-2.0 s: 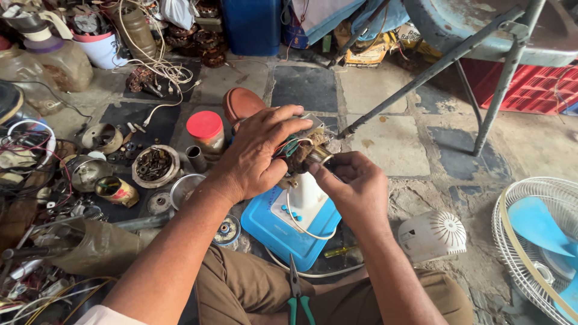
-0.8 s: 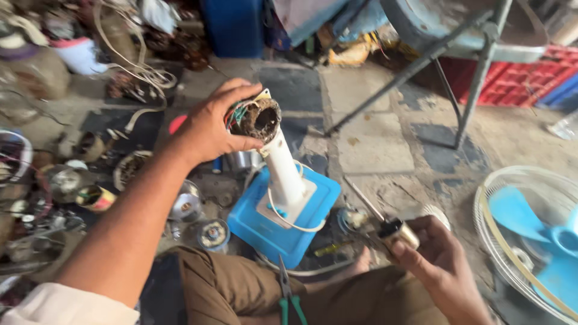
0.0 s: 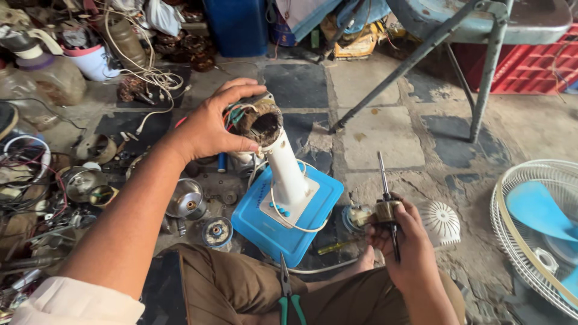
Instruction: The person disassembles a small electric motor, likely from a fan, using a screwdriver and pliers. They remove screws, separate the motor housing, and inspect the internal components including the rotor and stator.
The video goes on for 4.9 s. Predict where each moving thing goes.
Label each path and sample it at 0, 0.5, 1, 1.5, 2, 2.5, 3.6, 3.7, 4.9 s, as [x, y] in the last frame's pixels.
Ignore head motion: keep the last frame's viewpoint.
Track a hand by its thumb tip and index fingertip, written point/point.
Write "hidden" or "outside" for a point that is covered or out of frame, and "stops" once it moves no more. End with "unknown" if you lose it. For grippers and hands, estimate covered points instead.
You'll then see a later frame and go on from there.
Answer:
motor rotor with steel shaft: [388, 212] [360, 219] [336, 238] hidden hidden hidden hidden hidden hidden
motor stator with copper windings: [256, 120] [229, 106] [235, 108] [254, 114] [302, 131] [308, 142] [312, 221] [308, 225] [266, 237]
small cylindrical capacitor: hidden hidden hidden hidden [270, 178] [270, 178] [302, 253] [302, 257] [295, 249]
left hand: [253, 150]/[263, 90] [227, 133]/[231, 74] [235, 126]/[236, 78] [243, 101]/[257, 85] [279, 111]/[300, 101] [293, 120]/[310, 117] [266, 222]/[261, 209] [277, 240]/[270, 221] [230, 234]/[249, 231]
right hand: [402, 211]/[389, 200] [352, 222]/[358, 216] [327, 242]/[339, 228] [353, 198]/[358, 184] [315, 137]/[317, 115] [323, 148]/[325, 135] [315, 228]/[322, 204] [312, 232]/[318, 208] [312, 246]/[285, 236]

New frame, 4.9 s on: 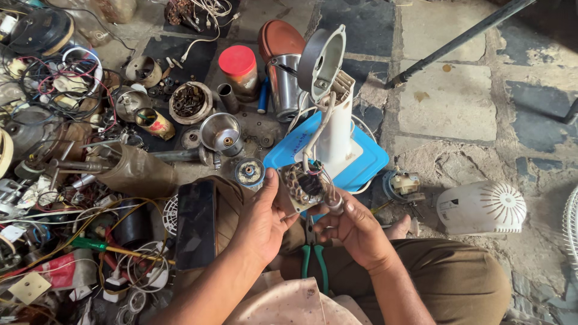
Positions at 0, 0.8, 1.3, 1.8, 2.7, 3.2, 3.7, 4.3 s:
motor stator with copper windings: [303, 185] [298, 191] [279, 200] [292, 197] [268, 196] [309, 167] stops
small cylindrical capacitor: [334, 202] [364, 189] [363, 192] [350, 181] [319, 202] [304, 180] [282, 149] [282, 149]
left hand: [269, 174]/[287, 176] [259, 177]/[278, 178] [248, 170]/[265, 194] [259, 175]/[273, 174] [244, 169]/[254, 170] [333, 118]/[305, 92] [284, 57]/[278, 60] [248, 32]/[247, 44]
right hand: [352, 202]/[322, 188] [376, 193]/[349, 189] [388, 186]/[362, 187] [344, 209]/[332, 223] [364, 195]/[376, 191] [369, 182]/[371, 184] [352, 190]/[376, 175] [351, 186]/[368, 177]

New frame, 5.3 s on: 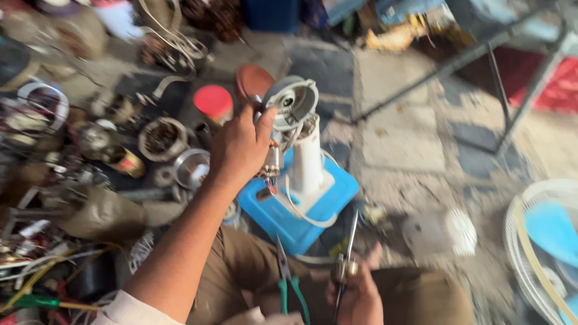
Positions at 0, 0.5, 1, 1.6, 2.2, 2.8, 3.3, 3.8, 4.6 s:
motor rotor with steel shaft: [345, 269] [379, 260] [402, 241] [419, 240] [434, 236] [450, 242] [452, 268] [401, 263] [364, 244]
motor stator with copper windings: [270, 162] [285, 222] [310, 215] [326, 205] stops
metal motor end cover with gearbox: [370, 219] [370, 219] [370, 219] [370, 219] [370, 219] [377, 218] [352, 238] [340, 239] [331, 237]
left hand: [273, 109]/[262, 110] [273, 190]/[270, 187] [307, 228]/[299, 218] [332, 232]/[333, 227] [352, 246]/[354, 237] [398, 235]/[374, 207] [309, 216]/[347, 221] [296, 219]/[330, 211] [311, 232]/[323, 213]
right hand: [361, 265]/[346, 255] [400, 268]/[385, 238] [422, 253]/[408, 220] [437, 251]/[419, 233] [433, 243]/[446, 229] [464, 252]/[460, 239] [444, 290]/[471, 252] [388, 286]/[423, 245] [353, 256]/[375, 239]

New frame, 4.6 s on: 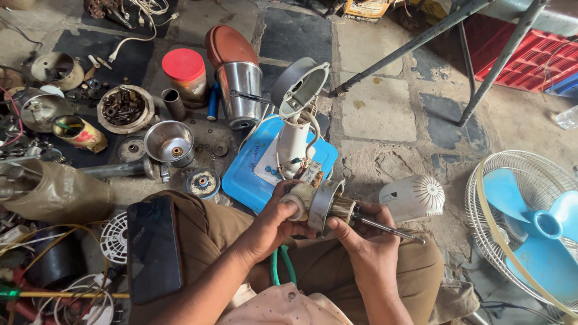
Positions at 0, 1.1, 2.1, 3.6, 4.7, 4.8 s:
motor rotor with steel shaft: [343, 210] [344, 207] [343, 204] [354, 202] [354, 183] [352, 182]
metal motor end cover with gearbox: [314, 205] [313, 203] [310, 202] [299, 192] [225, 193] [222, 193]
left hand: [293, 202]/[303, 183] [286, 198]/[300, 183] [285, 199]/[298, 183] [267, 187]/[282, 172] [179, 187]/[227, 175] [178, 187]/[227, 175]
right hand: [334, 222]/[353, 206] [332, 218]/[352, 206] [332, 217]/[351, 205] [346, 215]/[366, 199] [339, 179]/[358, 189] [338, 180]/[356, 188]

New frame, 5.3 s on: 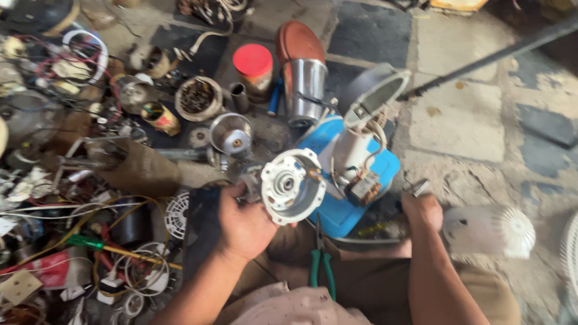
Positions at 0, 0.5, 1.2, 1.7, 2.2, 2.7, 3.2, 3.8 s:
motor rotor with steel shaft: [419, 190] [409, 201] stops
metal motor end cover with gearbox: [291, 186] [289, 188] [289, 183] [314, 188] [316, 189] [312, 190] [316, 193] [316, 196]
small yellow screwdriver: [370, 231] [370, 231] [402, 212] [375, 225] [363, 223] [355, 220] stops
left hand: [236, 179]/[276, 170] [238, 184]/[279, 172] [249, 179]/[291, 173] [266, 179]/[308, 181] [265, 180]/[303, 177] [264, 181]/[308, 177] [266, 182]/[303, 171] [267, 183]/[305, 180]
right hand: [403, 189]/[419, 198] [375, 225]/[378, 217] [404, 207]/[406, 206] [383, 241]/[386, 220] [373, 239]/[374, 220] [376, 235]/[365, 218] stops

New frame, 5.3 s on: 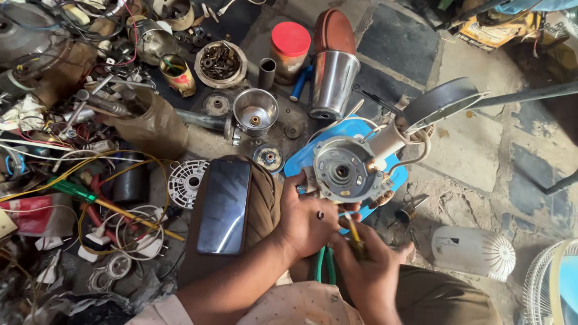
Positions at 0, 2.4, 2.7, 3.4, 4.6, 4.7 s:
metal motor end cover with gearbox: [344, 171] hidden [248, 139] [295, 191] [348, 225] [353, 227]
small yellow screwdriver: [354, 231] hidden hidden [420, 204] [412, 244] [416, 244]
right hand: [336, 242]/[346, 226] [439, 196]/[444, 200] [433, 199]/[437, 201] [408, 193]/[420, 200] [376, 241]/[376, 214] [380, 241]/[381, 215]

